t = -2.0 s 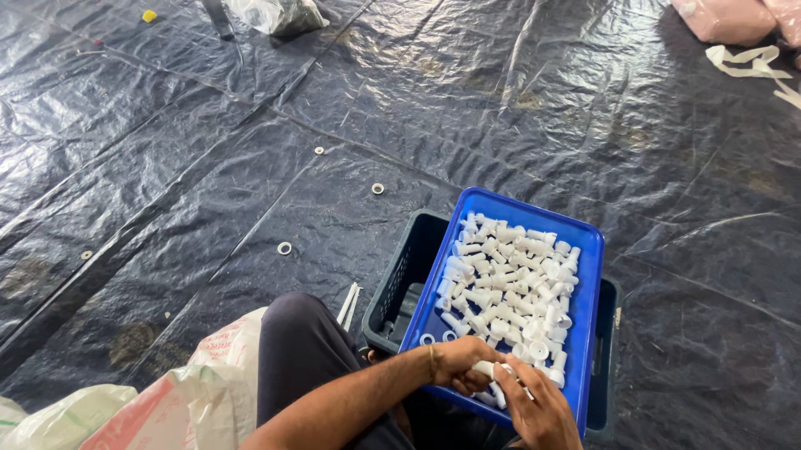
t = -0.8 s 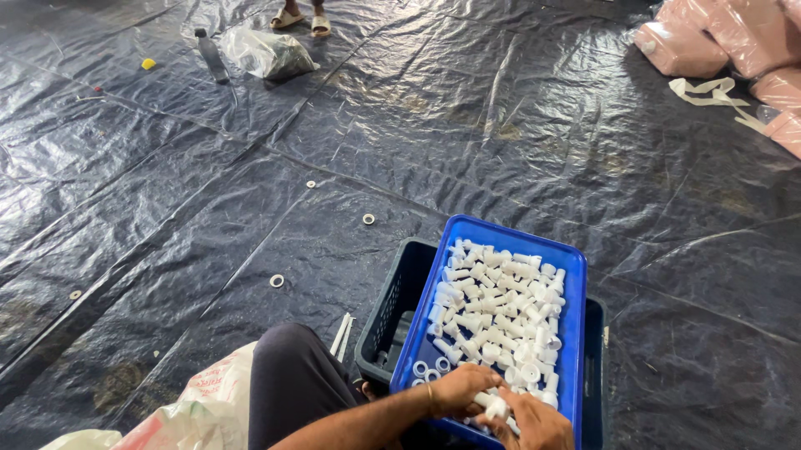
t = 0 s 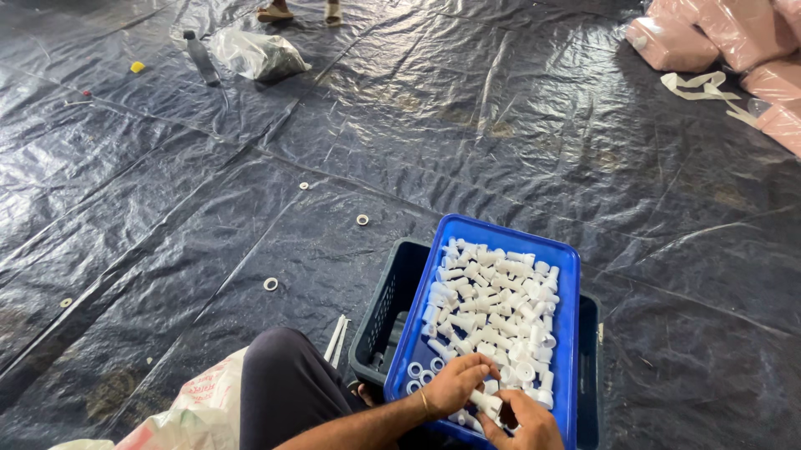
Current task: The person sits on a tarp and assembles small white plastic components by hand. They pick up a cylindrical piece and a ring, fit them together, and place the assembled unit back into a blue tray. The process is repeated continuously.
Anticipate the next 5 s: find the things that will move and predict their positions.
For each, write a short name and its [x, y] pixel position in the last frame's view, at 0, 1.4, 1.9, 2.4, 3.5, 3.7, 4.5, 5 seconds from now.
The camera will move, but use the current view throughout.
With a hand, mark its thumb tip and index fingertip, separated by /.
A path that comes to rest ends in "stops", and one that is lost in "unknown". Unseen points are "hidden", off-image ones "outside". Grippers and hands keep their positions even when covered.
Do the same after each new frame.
white plastic cylindrical fitting: [487, 404] [493, 413] [614, 376] hidden hidden hidden hidden hidden
white plastic cylindrical fitting: hidden hidden hidden [513, 409] [510, 381] [514, 384] [499, 390] [507, 382]
white plastic ring: hidden hidden [469, 393] [469, 393] [469, 393] [471, 389] [479, 371] [494, 373]
left hand: [486, 368]/[496, 377] [491, 385]/[495, 387] [471, 357]/[466, 339] [464, 370]/[468, 345] [458, 384]/[461, 374] [461, 395]/[463, 396] [478, 382]/[464, 377] [490, 367]/[490, 370]
right hand: [484, 418]/[496, 397] [489, 412]/[492, 427] [602, 389]/[620, 383] [584, 397]/[598, 391] [508, 396]/[515, 378] [513, 399]/[519, 378] [505, 406]/[510, 381] [509, 396]/[510, 373]

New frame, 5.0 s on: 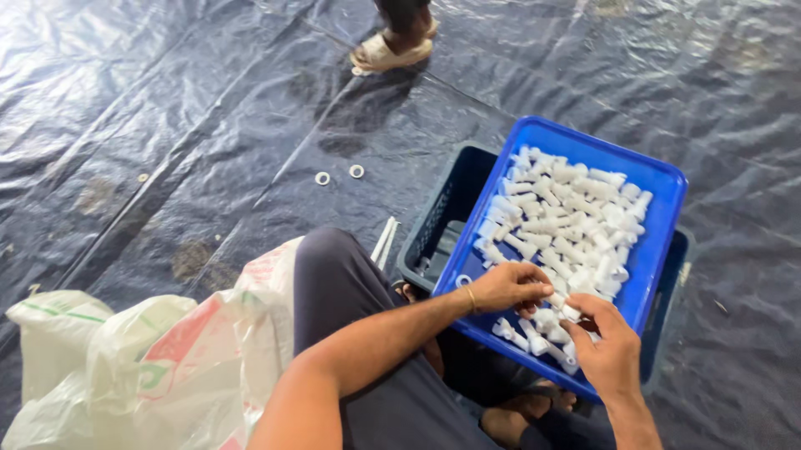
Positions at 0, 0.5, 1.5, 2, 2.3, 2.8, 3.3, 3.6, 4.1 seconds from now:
white plastic cylindrical fitting: [564, 307] [541, 303] [549, 314] [548, 311] [544, 312] [539, 313] [541, 314] [541, 316] [545, 333]
left hand: [547, 289]/[545, 291] [546, 277]/[539, 300] [555, 291]/[545, 297] [552, 285]/[542, 297] [551, 285]/[540, 297] [549, 285]/[538, 297] [551, 284]/[539, 296] [552, 287]/[542, 301] [556, 298]/[549, 313]
right hand: [565, 322]/[573, 300] [552, 325]/[548, 306] [561, 313]/[553, 306] [561, 311]/[563, 306] [553, 311]/[559, 307] [547, 314]/[555, 311] [542, 319]/[549, 318] [532, 327]/[552, 311] [532, 334]/[541, 316]

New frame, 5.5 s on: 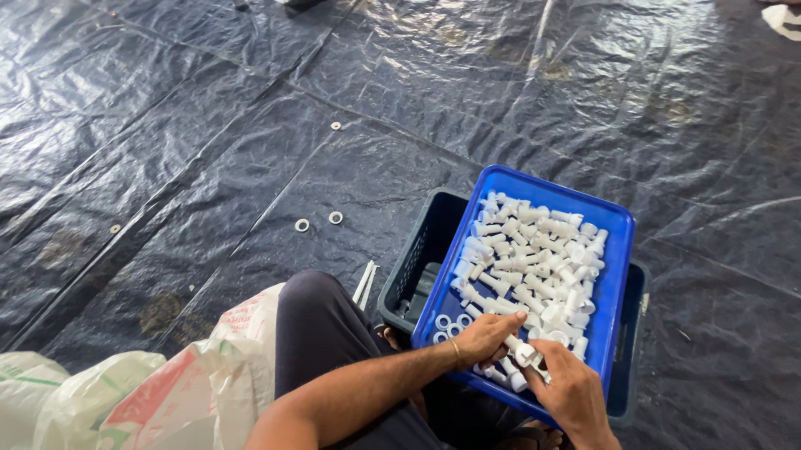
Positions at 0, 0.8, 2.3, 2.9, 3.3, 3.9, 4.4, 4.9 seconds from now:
white plastic cylindrical fitting: [522, 351] [515, 350] [537, 353] [521, 356] [532, 348] [688, 356] hidden hidden
left hand: [521, 317]/[518, 349] [516, 317]/[512, 352] outside [525, 329]/[501, 342] [532, 334]/[523, 338] [496, 290]/[495, 292] [476, 320]/[469, 320] [472, 330]/[472, 327]
right hand: [525, 365]/[535, 346] [505, 366]/[518, 338] [523, 350]/[525, 355] [511, 361]/[526, 349] [529, 351]/[524, 352] [677, 365]/[673, 362] [524, 359]/[529, 342] [494, 355]/[496, 334]

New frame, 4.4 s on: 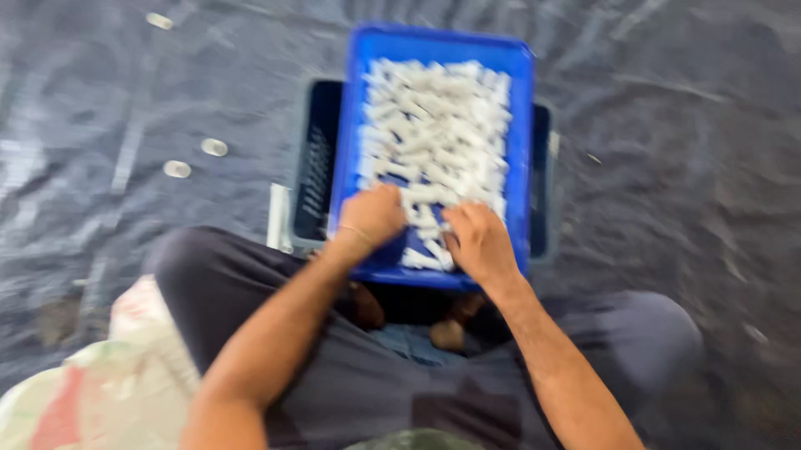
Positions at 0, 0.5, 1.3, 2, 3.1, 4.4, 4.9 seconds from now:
white plastic cylindrical fitting: hidden hidden [455, 212] [430, 211] [434, 208] [434, 214] [430, 219]
left hand: [396, 209]/[390, 211] [397, 219]/[397, 216] [418, 175]/[413, 182] [428, 193]/[431, 200] stops
right hand: [449, 233]/[449, 216] [421, 237]/[419, 217] [451, 222]/[456, 198] [446, 235]/[432, 217] [433, 234]/[453, 196] [429, 242]/[454, 208] [422, 247]/[445, 211]

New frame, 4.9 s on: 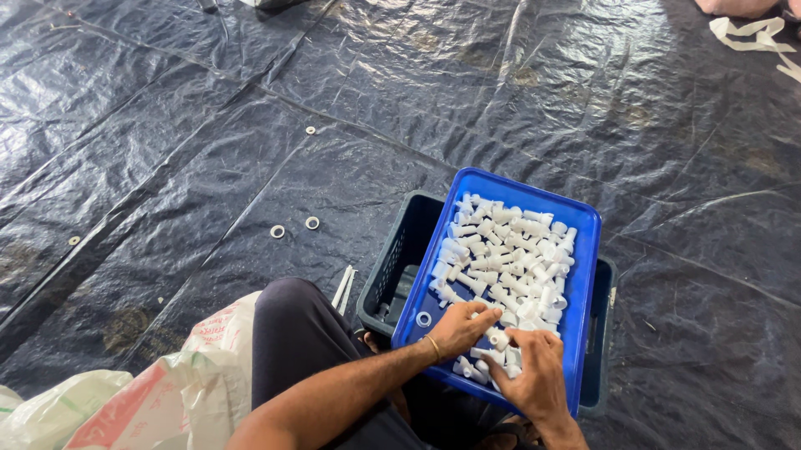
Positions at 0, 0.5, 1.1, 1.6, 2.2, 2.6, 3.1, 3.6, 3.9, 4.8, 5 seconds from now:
white plastic cylindrical fitting: [497, 337] [499, 337] [497, 338] [499, 338] [495, 337] [489, 353] [496, 352] [489, 346] [504, 348] [499, 349] [496, 346]
right hand: [486, 360]/[513, 334] [496, 350]/[510, 344] [485, 360]/[508, 336] [497, 347]/[504, 340] [487, 362]/[507, 338] [500, 340]/[485, 364] [493, 352]/[492, 357] [486, 354]/[497, 348] [518, 337]/[495, 350] [508, 336]/[495, 345] [489, 353]/[504, 344]

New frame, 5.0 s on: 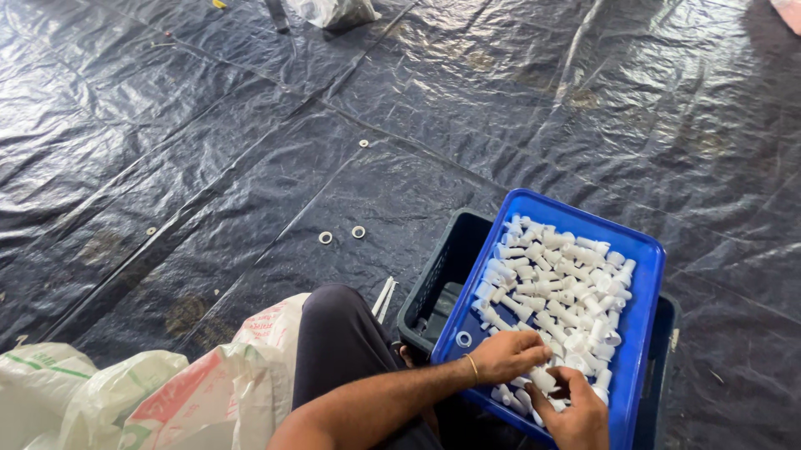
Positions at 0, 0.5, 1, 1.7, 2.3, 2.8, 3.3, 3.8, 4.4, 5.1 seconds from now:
white plastic cylindrical fitting: [543, 380] [547, 386] [698, 381] hidden hidden hidden hidden hidden hidden hidden
left hand: [549, 349]/[542, 358] [547, 359]/[549, 349] [512, 304]/[512, 303] [495, 342]/[499, 337] [493, 350]/[496, 346] [523, 345]/[527, 341] [530, 344]/[528, 358] [520, 331]/[511, 332] [530, 334]/[526, 341] [532, 337]/[517, 342]
right hand: [534, 387]/[551, 378] [562, 377]/[542, 399] [687, 388]/[704, 396] [533, 399]/[534, 383] [527, 387]/[532, 377] [530, 368]/[541, 353] [518, 375]/[530, 357] [513, 376]/[528, 355] [529, 377]/[535, 352] [530, 365]/[531, 359]

